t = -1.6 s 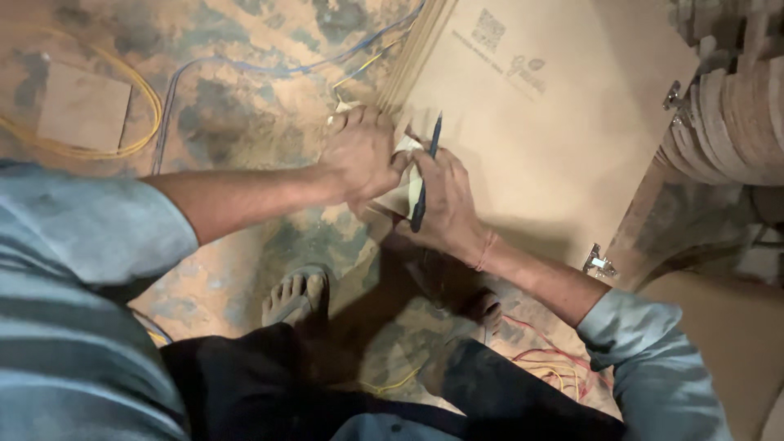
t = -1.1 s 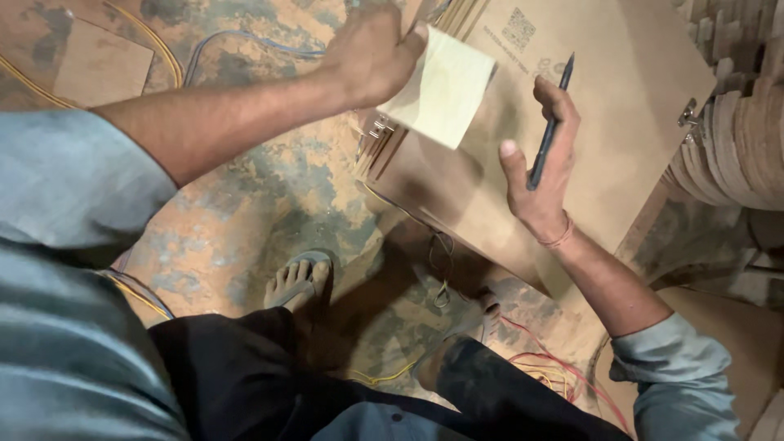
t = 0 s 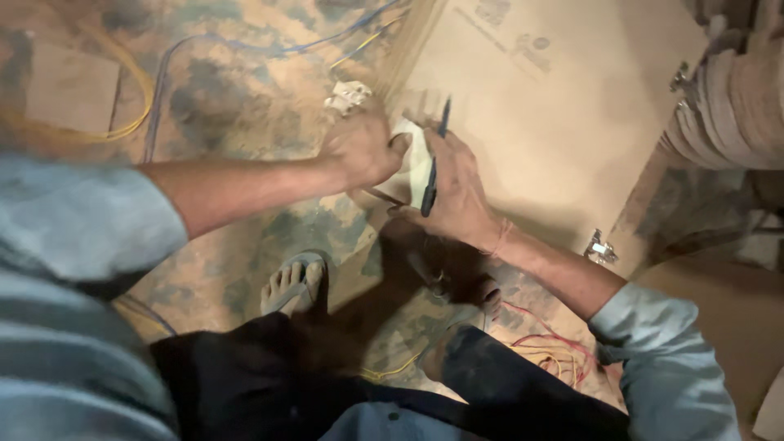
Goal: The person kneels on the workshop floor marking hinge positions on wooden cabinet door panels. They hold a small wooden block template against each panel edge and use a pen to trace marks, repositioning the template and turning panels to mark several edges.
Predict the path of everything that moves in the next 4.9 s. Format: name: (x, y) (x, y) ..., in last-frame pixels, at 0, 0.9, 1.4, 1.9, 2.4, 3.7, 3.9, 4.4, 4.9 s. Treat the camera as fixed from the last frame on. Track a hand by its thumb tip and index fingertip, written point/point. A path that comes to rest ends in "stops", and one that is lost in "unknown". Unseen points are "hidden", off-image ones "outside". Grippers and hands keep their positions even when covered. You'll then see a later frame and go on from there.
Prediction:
pale wooden block template: (410, 165) (404, 179) (403, 211) (396, 206) (389, 207) (405, 209) (404, 209) (433, 170) (607, 134)
dark pen: (435, 159) (647, 188) (619, 206) (422, 204) (409, 201) (498, 177) (471, 182) (467, 164) (631, 161)
door panel with QR code and logo: (551, 110) (565, 112) (541, 145) (542, 132) (542, 132) (542, 132) (542, 132) (542, 132) (531, 136)
left hand: (405, 137)/(371, 113) (403, 168)/(367, 158) (397, 190)/(360, 163) (391, 184)/(356, 166) (390, 191)/(358, 173) (393, 187)/(363, 167) (389, 183)/(355, 181) (425, 127)/(400, 130) (431, 95)/(419, 68)
right hand: (399, 210)/(427, 127) (628, 170)/(638, 170) (598, 196)/(632, 185) (398, 253)/(411, 182) (388, 242)/(394, 184) (472, 176)/(464, 176) (444, 203)/(446, 163) (431, 208)/(460, 141) (600, 166)/(630, 151)

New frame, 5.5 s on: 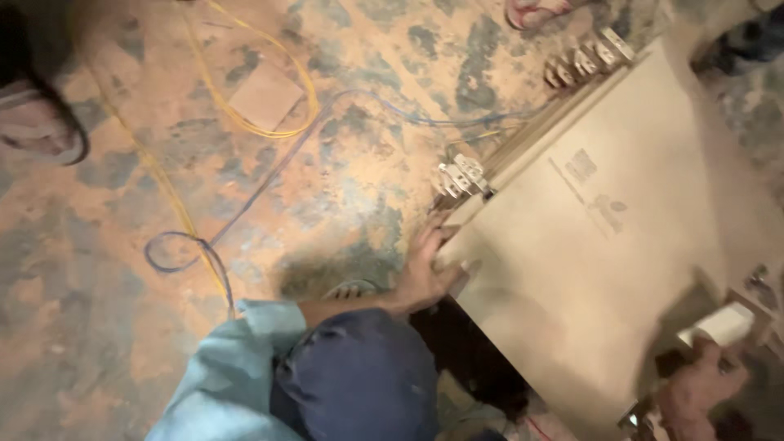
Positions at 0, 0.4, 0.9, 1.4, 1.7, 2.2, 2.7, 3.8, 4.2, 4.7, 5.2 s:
pale wooden block template: (723, 326) (686, 337) (478, 217) (469, 223) (468, 225) (469, 225) (472, 228) (458, 218) (291, 138) (284, 163) (297, 145)
dark pen: (725, 364) (699, 372) (515, 231) (500, 228) (499, 231) (501, 231) (569, 241) (673, 275) (639, 419) hidden hidden
door panel with QR code and logo: (625, 239) (598, 237) (588, 245) (588, 245) (588, 245) (588, 245) (588, 245) (588, 245) (588, 245) (588, 245) hidden
left hand: (462, 268)/(456, 230) (422, 246)/(426, 216) (416, 190)/(431, 188) (457, 204)/(452, 202) (456, 211)/(452, 203) (456, 210)/(455, 199) (453, 216)/(453, 201) (424, 204)/(426, 186) (257, 158)/(275, 131) (246, 170)/(272, 145) (249, 158)/(276, 133)
right hand: (707, 340)/(727, 337) (677, 354)/(694, 353) (470, 260)/(515, 209) (454, 258)/(496, 207) (449, 260)/(494, 210) (451, 255)/(494, 212) (550, 222)/(543, 208) (624, 248)/(620, 239) (610, 407)/(627, 395) outside outside

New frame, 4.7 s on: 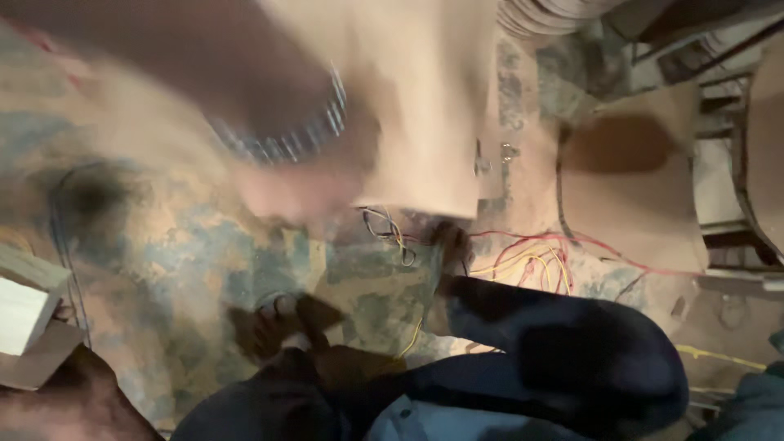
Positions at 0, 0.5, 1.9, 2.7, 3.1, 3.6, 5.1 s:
pale wooden block template: (27, 316) (8, 291) (502, 44) (490, 70) (534, 32) (520, 4) (506, 13)
dark pen: hidden hidden (536, 89) (510, 113) (544, 64) (541, 31) (586, 44)
plain hinged door panel: hidden (379, 97) (379, 49) (340, 89) (364, 86) stops
left hand: outside outside outside (264, 26)/(249, 28) (443, 58)/(436, 6) (497, 37)/outside (502, 19)/outside
right hand: (627, 181)/(648, 163) (589, 209)/(604, 187) (519, 66)/(514, 66) (504, 96)/(506, 93) (539, 50)/(550, 39) (529, 12)/outside (575, 30)/(561, 27)

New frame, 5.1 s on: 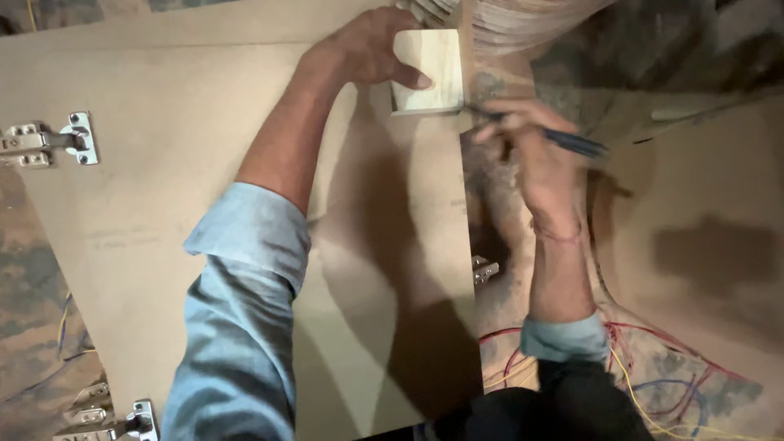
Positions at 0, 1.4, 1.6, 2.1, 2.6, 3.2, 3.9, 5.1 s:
pale wooden block template: (429, 71) (429, 90) (438, 159) (439, 164) (441, 172) (442, 167) (435, 146) (429, 137)
dark pen: (539, 131) (486, 107) (488, 187) (494, 197) (494, 217) (496, 215) (487, 183) (535, 185)
left hand: (420, 88)/(420, 42) (423, 108)/(413, 48) (419, 199)/(409, 114) (418, 205)/(398, 125) (416, 209)/(399, 128) (421, 200)/(400, 123) (416, 171)/(390, 108) (415, 162)/(376, 86)
right hand: (515, 113)/(493, 109) (463, 105)/(476, 82) (457, 165)/(477, 146) (466, 182)/(477, 162) (468, 195)/(477, 181) (467, 190)/(476, 182) (458, 166)/(467, 148) (509, 175)/(514, 154)

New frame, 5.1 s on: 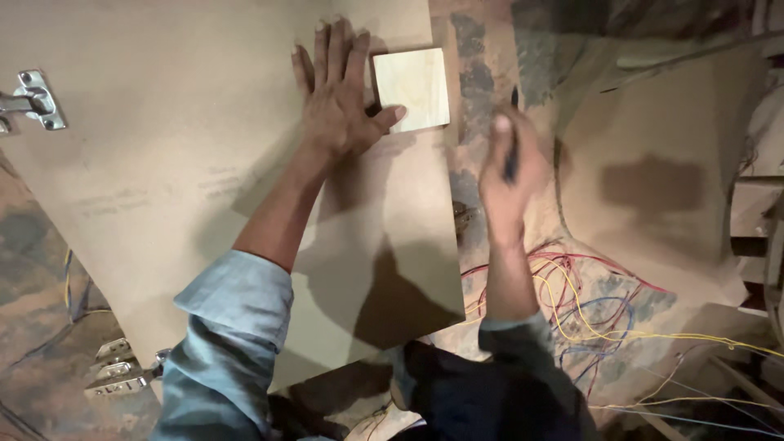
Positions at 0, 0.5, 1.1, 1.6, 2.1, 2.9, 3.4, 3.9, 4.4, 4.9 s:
pale wooden block template: (413, 89) (389, 221) outside (135, 420) (159, 355) (182, 376) (244, 380) (271, 391) (265, 400) (268, 400)
dark pen: (512, 137) (483, 234) (334, 302) outside outside hidden hidden (282, 275) (281, 388) (285, 389)
plain hinged door panel: (251, 178) (251, 178) (300, 181) (277, 262) hidden hidden hidden hidden hidden hidden
plain hinged door panel: hidden hidden hidden hidden outside hidden hidden (307, 265) stops
left hand: (399, 115)/(358, 34) (334, 232)/(331, 165) outside outside/(108, 419) (121, 372)/(98, 350) (145, 398)/(148, 367) (224, 398)/(198, 370) (254, 406)/(231, 367) (261, 407)/(227, 375) (265, 408)/(228, 378)
right hand: (489, 129)/(494, 107) (432, 227)/(451, 181) (362, 327)/(333, 315) outside outside unknown

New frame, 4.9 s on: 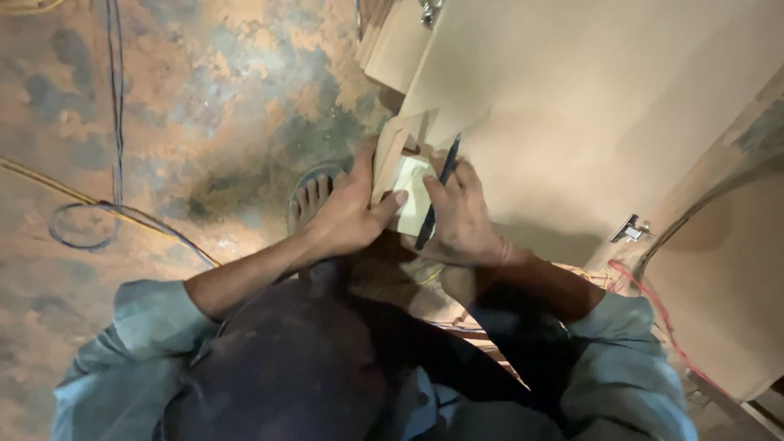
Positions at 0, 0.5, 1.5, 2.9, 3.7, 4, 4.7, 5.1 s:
pale wooden block template: (408, 190) (419, 196) (438, 146) (437, 148) (440, 178) (440, 178) (439, 163) (446, 163)
dark pen: (439, 194) (518, 192) (478, 156) (480, 140) (474, 186) (473, 185) (509, 104) (562, 133)
left hand: (400, 195)/(377, 133) (403, 193)/(379, 135) (426, 141)/(403, 99) (399, 174)/(400, 167) unknown
right hand: (408, 227)/(430, 175) (487, 187)/(468, 181) (447, 199)/(467, 125) (441, 183)/(466, 125) (445, 198)/(468, 150) (447, 195)/(461, 145) (461, 110)/(447, 101) (533, 138)/(513, 119)

